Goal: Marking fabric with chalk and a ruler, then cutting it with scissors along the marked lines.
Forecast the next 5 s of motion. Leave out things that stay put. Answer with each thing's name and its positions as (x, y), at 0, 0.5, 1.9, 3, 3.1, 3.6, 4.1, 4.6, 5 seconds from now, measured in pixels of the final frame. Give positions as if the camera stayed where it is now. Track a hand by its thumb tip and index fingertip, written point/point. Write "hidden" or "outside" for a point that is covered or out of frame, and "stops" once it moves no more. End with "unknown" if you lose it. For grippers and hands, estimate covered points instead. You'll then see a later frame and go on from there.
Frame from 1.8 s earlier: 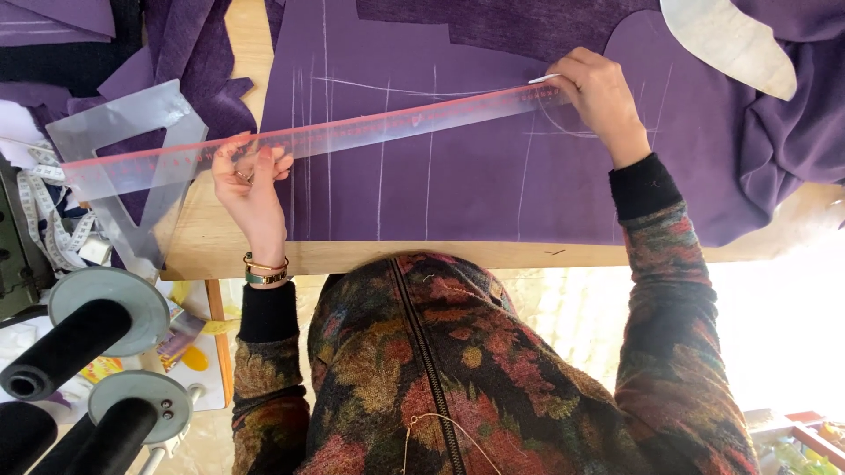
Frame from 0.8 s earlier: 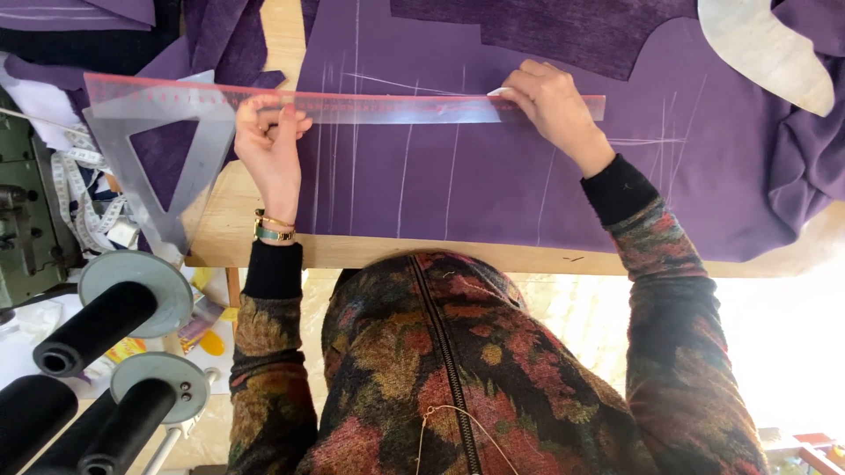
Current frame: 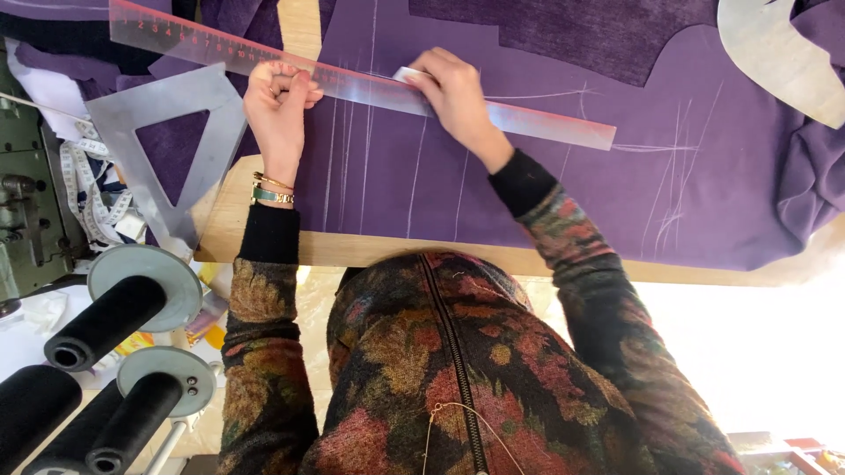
long clear ruler with red edge: (363, 88) (335, 84) (354, 136) (506, 221) (529, 211) (683, 168) (654, 117) (609, 127) (562, 147)
white tailor's chalk: (408, 75) (442, 84) (513, 181) (536, 284) (557, 283) (674, 209) (668, 154) (636, 174) (610, 198)
left hand: (304, 69)/(295, 72) (270, 63)/(259, 66) (291, 126)/(279, 127) (481, 211)/(469, 191) (510, 217)/(501, 193) (574, 230)/(571, 211) (505, 234)/(494, 217) (414, 231)/(393, 218) (377, 216)/(354, 203)
right hand: (406, 71)/(415, 82) (439, 77)/(455, 93) (517, 181)/(532, 181) (541, 288)/(543, 294) (563, 286)/(563, 291) (690, 211)/(691, 212) (677, 156)/(676, 158) (641, 173)/(638, 178) (615, 199)/(614, 201)

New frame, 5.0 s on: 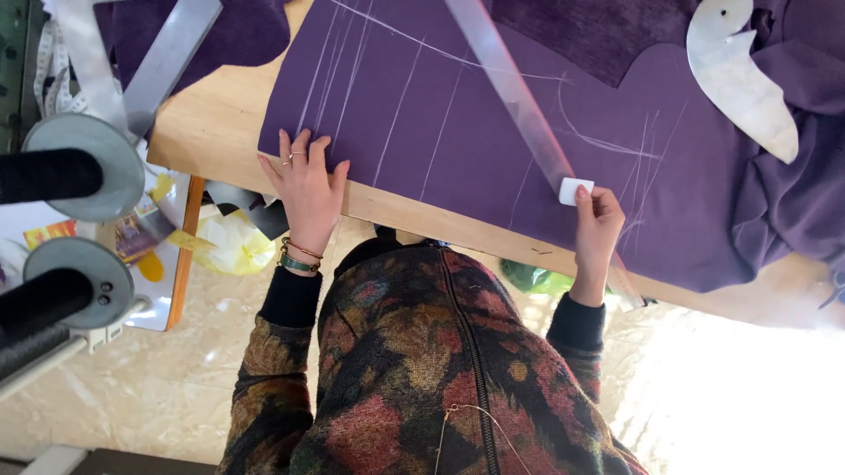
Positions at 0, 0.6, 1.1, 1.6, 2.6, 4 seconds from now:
long clear ruler with red edge: (535, 129) (485, 159) (656, 156) (668, 138) stops
white tailor's chalk: (574, 191) (543, 217) (661, 175) (686, 160) stops
large tailor's scissors: outside outside outside outside (839, 300) (586, 185)
left hand: (347, 161)/(326, 142) (444, 202)/(446, 180) (481, 212)/(483, 192) (547, 232)/(550, 215) (542, 241)/(550, 217) (518, 191)/(516, 174)
right hand: (579, 186)/(577, 190) (543, 211)/(539, 217) (663, 172)/(658, 182) (823, 257)/outside (824, 291)/(837, 288) (602, 226)/(631, 199)

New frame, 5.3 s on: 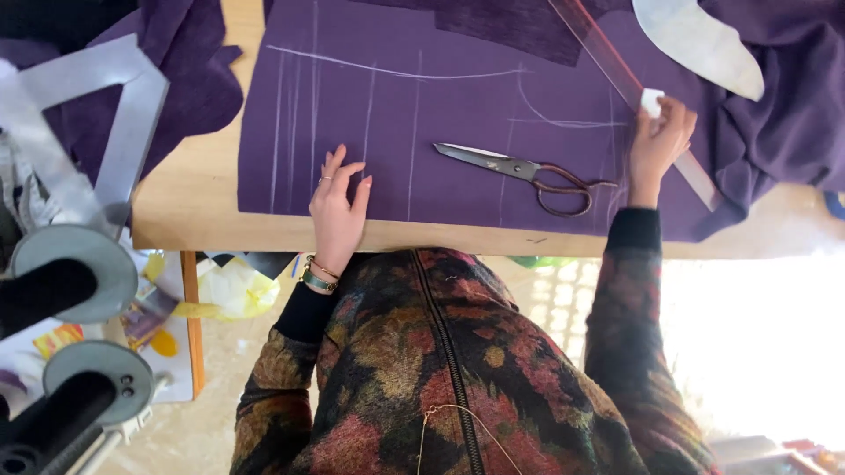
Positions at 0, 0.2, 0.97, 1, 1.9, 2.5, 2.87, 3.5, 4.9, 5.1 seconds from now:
long clear ruler with red edge: (626, 82) (623, 81) (582, 34) (584, 35) (309, 96) (300, 86) (294, 72) (304, 63) (338, 111) (392, 133)
white tailor's chalk: (652, 102) (651, 102) (637, 102) (638, 103) (485, 32) (465, 64) (436, 64) (354, 48) (479, 157) (514, 172)
left hand: (368, 178)/(364, 167) (365, 176)/(363, 166) (357, 167)/(356, 158) (356, 166)/(355, 158) (245, 102)/(238, 98) (231, 86)/(231, 87) (231, 67)/(232, 74) (234, 45)/(232, 58) (277, 104)/(277, 112) (318, 123)/(324, 130)
right hand: (642, 108)/(659, 101) (649, 100)/(667, 97) (637, 99)/(646, 106) (638, 97)/(639, 100) (488, 36)/(499, 49) (472, 68)/(473, 70) (440, 70)/(462, 78) (362, 60)/(389, 67) (482, 168)/(489, 164) (510, 178)/(518, 175)

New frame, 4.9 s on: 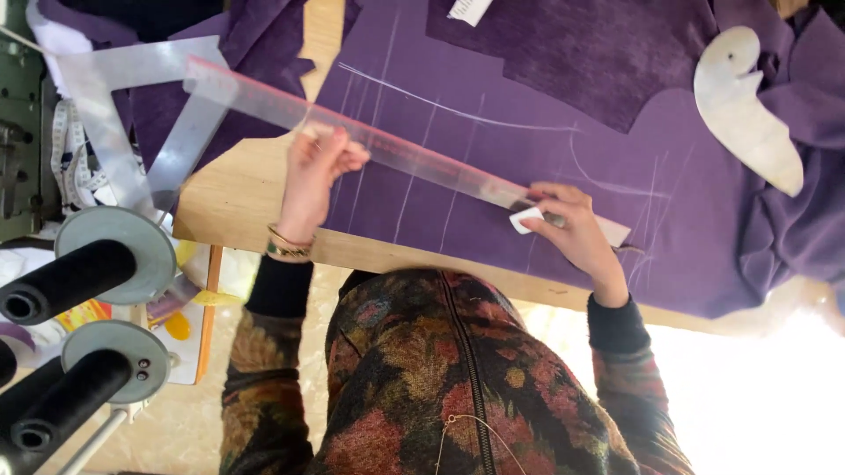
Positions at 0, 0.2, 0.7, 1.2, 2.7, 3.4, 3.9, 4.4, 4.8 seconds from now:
long clear ruler with red edge: (403, 156) (444, 177) (707, 177) (710, 73) stops
white tailor's chalk: (526, 219) (551, 232) (722, 206) (745, 232) hidden hidden hidden hidden hidden
large tailor's scissors: (551, 223) (551, 223) (551, 223) (568, 233) (630, 352) (622, 348) (610, 345) (613, 342) (606, 338)
left hand: (342, 133)/(339, 138) (376, 155)/(379, 160) (470, 245)/(468, 242) (552, 296)/(547, 295) (637, 307)/(629, 288) (628, 304)/(622, 288) (628, 302)/(622, 288) (627, 290)/(623, 287) (627, 278)/(627, 285)
right hand: (522, 223)/(530, 220) (543, 231)/(552, 231) (719, 196)/(728, 212) (598, 264)/(600, 241) (642, 380)/(605, 357) (635, 373)/(598, 358) (616, 361)/(585, 361) (620, 359)/(590, 361) (611, 353)/(581, 361)

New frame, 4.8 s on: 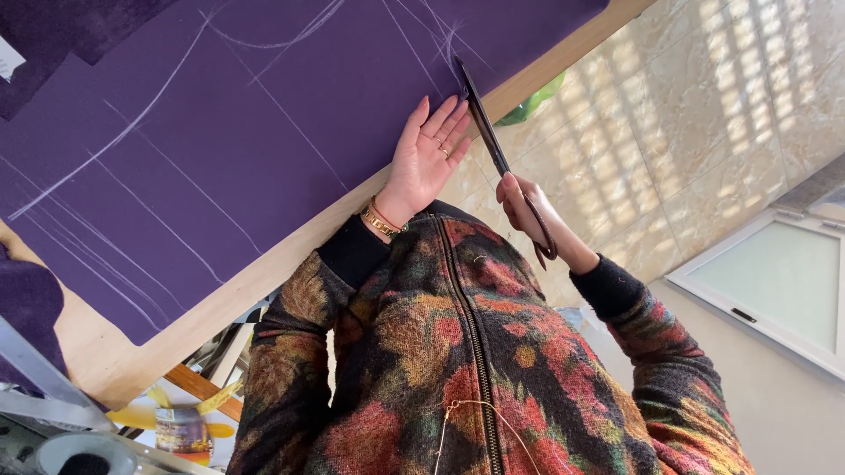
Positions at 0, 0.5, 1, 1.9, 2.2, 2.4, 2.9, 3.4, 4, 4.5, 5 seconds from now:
large tailor's scissors: (499, 158) (489, 158) (479, 162) (461, 152) (452, 150) (448, 143) (443, 138) (440, 137) (442, 129) (446, 132) (486, 124)
left hand: (425, 100)/(453, 94) (410, 92)/(446, 94) (405, 86)/(443, 92) (393, 77)/(437, 88) (390, 75)/(435, 87) (390, 74)/(435, 86) (388, 74)/(436, 87) (385, 74)/(433, 87) (382, 73)/(431, 87) (380, 70)/(431, 84) (424, 100)/(443, 89)
right hand: (507, 173)/(498, 200) (496, 173)/(486, 199) (482, 171)/(470, 203) (460, 159)/(456, 195) (452, 158)/(440, 189) (446, 150)/(434, 182) (444, 147)/(425, 182) (439, 140)/(416, 170) (439, 136)/(416, 166) (452, 141)/(425, 171) (506, 136)/(469, 165)

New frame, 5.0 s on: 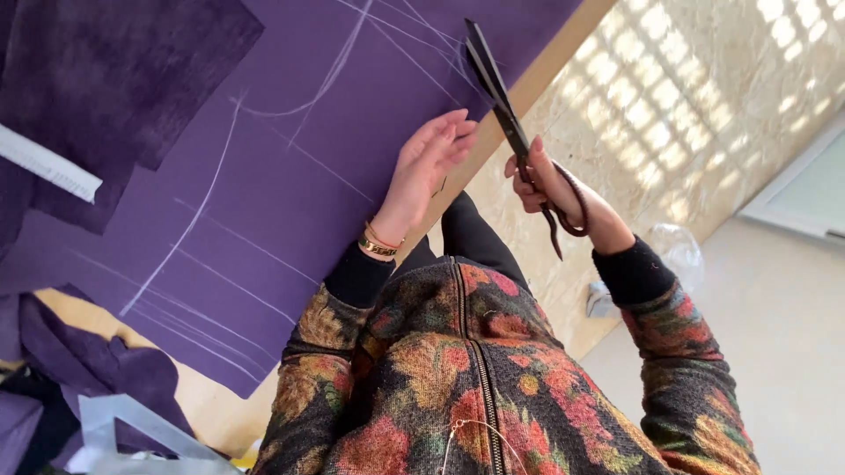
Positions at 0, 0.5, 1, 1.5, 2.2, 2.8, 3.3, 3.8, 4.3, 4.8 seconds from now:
large tailor's scissors: (512, 129) (539, 87) (541, 61) (537, 59) (530, 57) (514, 50) (497, 45) (481, 38) (478, 39) (494, 51)
left hand: (449, 128)/(463, 111) (443, 95)/(429, 91) (447, 89)/(428, 92) (445, 80)/(420, 70) (446, 74)/(415, 63) (448, 74)/(415, 63) (450, 77)/(417, 63) (449, 77)/(416, 63) (449, 75)/(415, 61) (447, 78)/(407, 56)
right hand: (536, 136)/(504, 171) (566, 90)/(549, 124) (569, 63)/(564, 96) (565, 61)/(560, 90) (553, 55)/(551, 91) (528, 53)/(540, 83) (515, 43)/(527, 83) (495, 42)/(511, 78) (488, 43)/(509, 77) (506, 39)/(506, 82)

